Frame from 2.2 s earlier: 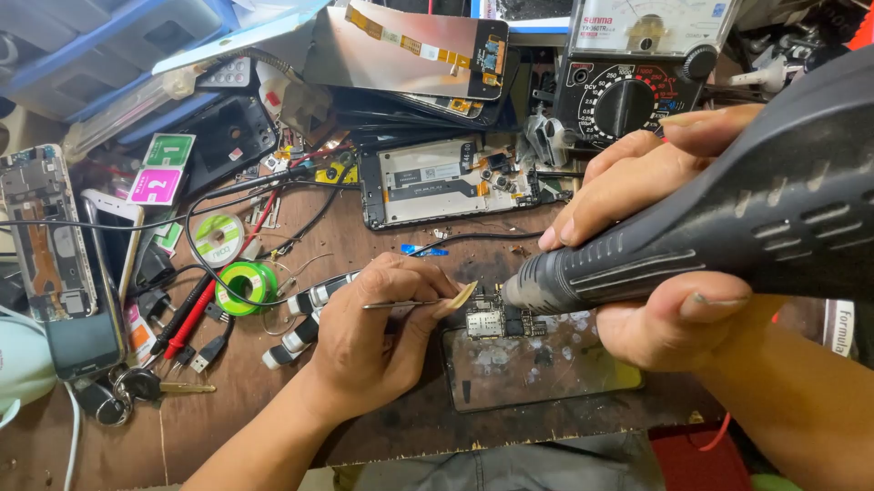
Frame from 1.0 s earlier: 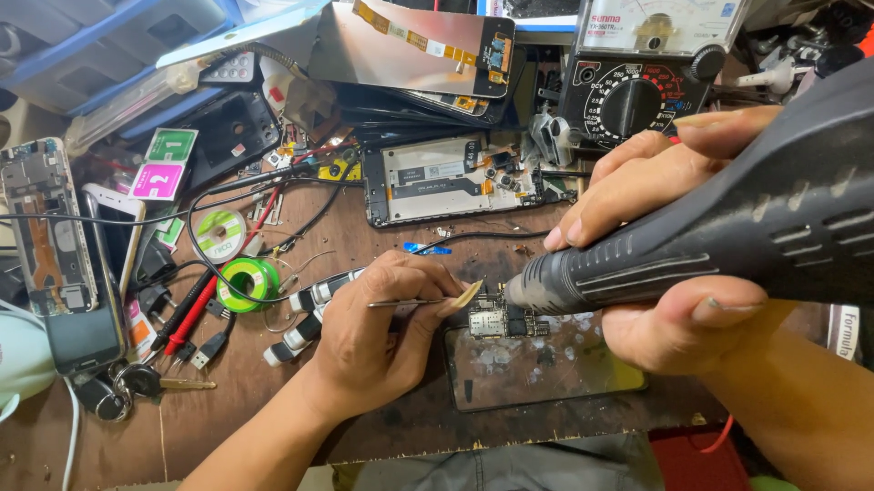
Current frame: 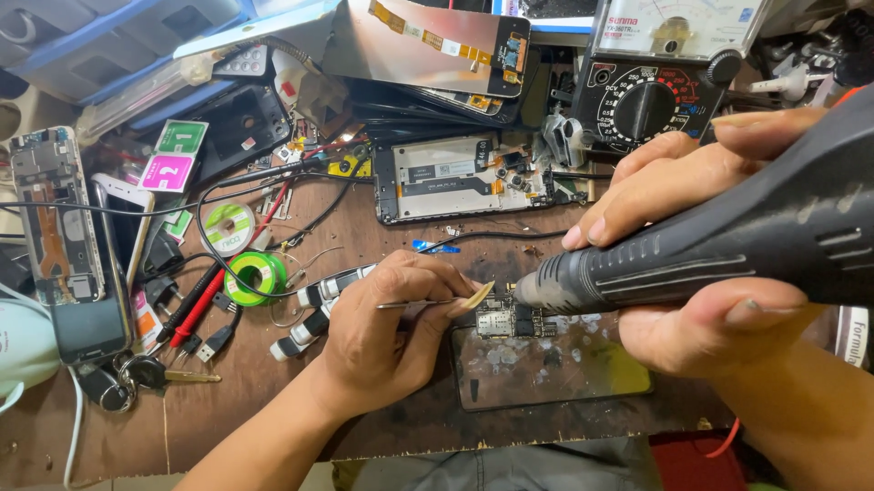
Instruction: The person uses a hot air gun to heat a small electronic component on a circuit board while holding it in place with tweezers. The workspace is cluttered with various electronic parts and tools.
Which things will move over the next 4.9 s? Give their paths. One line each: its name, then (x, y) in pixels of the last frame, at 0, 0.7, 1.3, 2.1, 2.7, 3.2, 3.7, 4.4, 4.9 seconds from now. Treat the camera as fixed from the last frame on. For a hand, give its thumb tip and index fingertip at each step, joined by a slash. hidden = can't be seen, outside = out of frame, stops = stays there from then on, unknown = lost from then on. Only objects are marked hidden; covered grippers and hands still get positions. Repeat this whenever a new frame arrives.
right hand: (758, 315)/(700, 141) (750, 312)/(697, 197) (751, 312)/(668, 217) (752, 316)/(704, 278) (752, 312)/(701, 176) (749, 308)/(678, 157) (763, 312)/(697, 137) (759, 312)/(696, 139) (750, 311)/(709, 141)

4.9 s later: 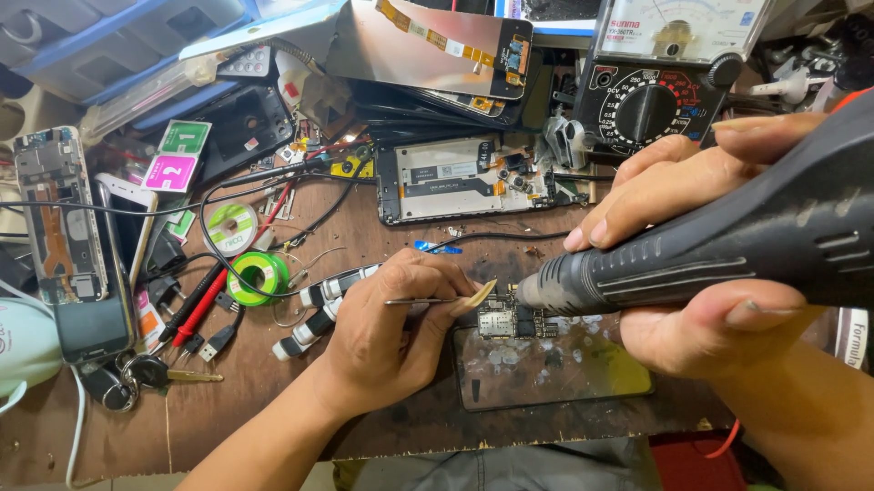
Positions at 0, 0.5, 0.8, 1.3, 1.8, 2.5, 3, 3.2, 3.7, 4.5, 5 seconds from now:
black hot air gun: (739, 239) (737, 238) (739, 240) (668, 261) (663, 265) (675, 267) (714, 254) (719, 255) (704, 261) stops
metal tweezers: (440, 301) (440, 301) (439, 301) (417, 304) (427, 308) (383, 288) (403, 289) (415, 287) (418, 289) (425, 290) (426, 290)
left hand: (457, 302)/(449, 291) (461, 301)/(448, 293) (459, 302)/(447, 291) (429, 304)/(431, 294) (434, 305)/(435, 301) (412, 287)/(390, 280) (423, 296)/(407, 278) (436, 295)/(419, 280) (444, 291)/(427, 279) (449, 293)/(432, 278) (451, 295)/(434, 277)
right hand: (752, 312)/(710, 145) (752, 310)/(652, 189) (753, 313)/(712, 148) (757, 310)/(653, 217) (741, 303)/(645, 238) (771, 317)/(732, 143) (794, 322)/(744, 140) (793, 319)/(744, 141) (783, 328)/(745, 151) (778, 345)/(737, 160) (771, 337)/(738, 155)

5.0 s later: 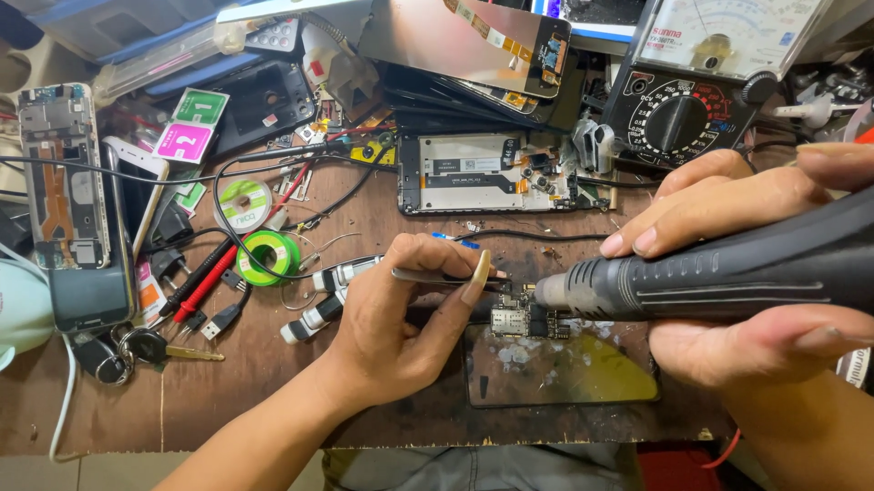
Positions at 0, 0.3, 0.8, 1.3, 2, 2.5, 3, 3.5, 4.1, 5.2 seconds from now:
black hot air gun: (754, 271) (751, 271) (751, 270) (749, 271) (748, 272) (746, 272) (748, 272) (748, 274) (747, 273) (771, 269)
right hand: (839, 347)/(795, 167) (839, 347)/(795, 164) (839, 343)/(789, 168) (835, 350)/(788, 164) (836, 349)/(791, 167) (831, 346)/(794, 163) (831, 349)/(794, 161) (828, 348)/(791, 157) (831, 346)/(794, 161) (865, 348)/(807, 162)

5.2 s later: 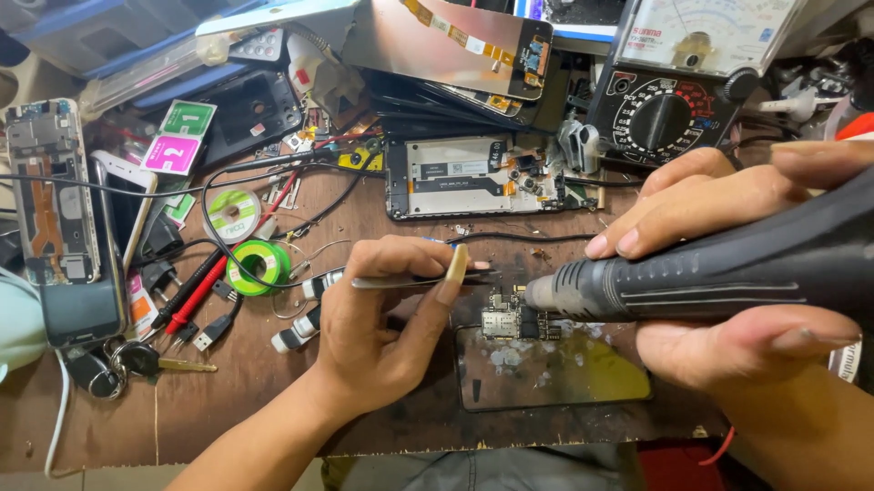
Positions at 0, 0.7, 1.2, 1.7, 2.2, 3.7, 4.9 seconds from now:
black hot air gun: (743, 269) (803, 261) (809, 261) (725, 272) (714, 275) (718, 274) (745, 267)
metal tweezers: (425, 280) (395, 272) (388, 281) (396, 293) (398, 288) (429, 293) (441, 293)
left hand: (451, 281)/(429, 270) (426, 271)/(401, 262) (424, 277)/(394, 271) (433, 292)/(412, 285) (432, 287)/(412, 276) (449, 294)/(441, 289) (458, 297)/(447, 288)
right hand: (831, 346)/(776, 160) (820, 348)/(696, 190) (851, 345)/(771, 179) (824, 334)/(773, 162) (813, 336)/(767, 154) (817, 344)/(772, 152) (836, 328)/(780, 161)

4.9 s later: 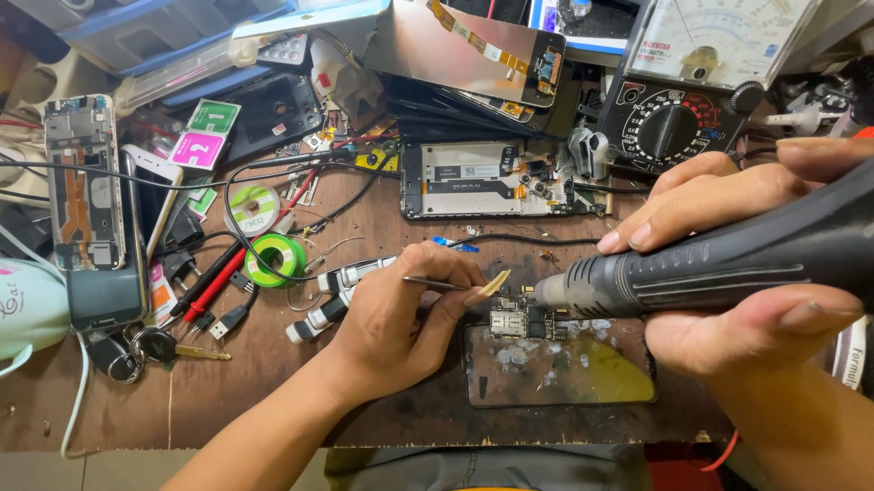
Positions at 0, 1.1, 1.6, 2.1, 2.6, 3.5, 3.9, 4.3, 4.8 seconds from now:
black hot air gun: (746, 259) (742, 261) (740, 262) (739, 262) (738, 263) (736, 264) (776, 254) (832, 255) (804, 254)
right hand: (828, 311)/(780, 162) (827, 314)/(780, 164) (827, 321)/(781, 167) (827, 322)/(781, 167) (813, 319)/(768, 173) (821, 323)/(784, 163) (832, 305)/(736, 192) (835, 312)/(793, 165) (817, 319)/(767, 166)

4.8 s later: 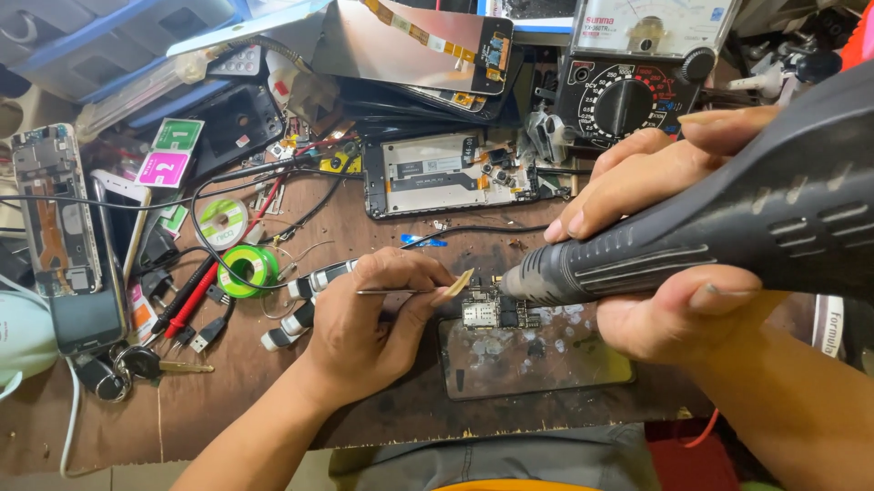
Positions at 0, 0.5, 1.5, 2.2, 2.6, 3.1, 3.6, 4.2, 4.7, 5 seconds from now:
black hot air gun: (713, 226) (692, 229) (673, 234) (637, 241) stops
metal tweezers: (412, 291) (415, 291) (364, 283) (403, 294) (410, 297) stops
left hand: (435, 291)/(423, 283) (436, 294)/(423, 283) (399, 279)/(377, 274) (424, 293)/(412, 287) (430, 296)/(421, 286) stops
right hand: (716, 292)/(683, 138) (707, 290)/(670, 142) (729, 287)/(698, 129) (701, 288)/(649, 164) (704, 287)/(661, 149) (698, 289)/(649, 161) (708, 288)/(645, 167) (710, 289)/(636, 180) (708, 294)/(668, 145) (703, 291)/(654, 154)

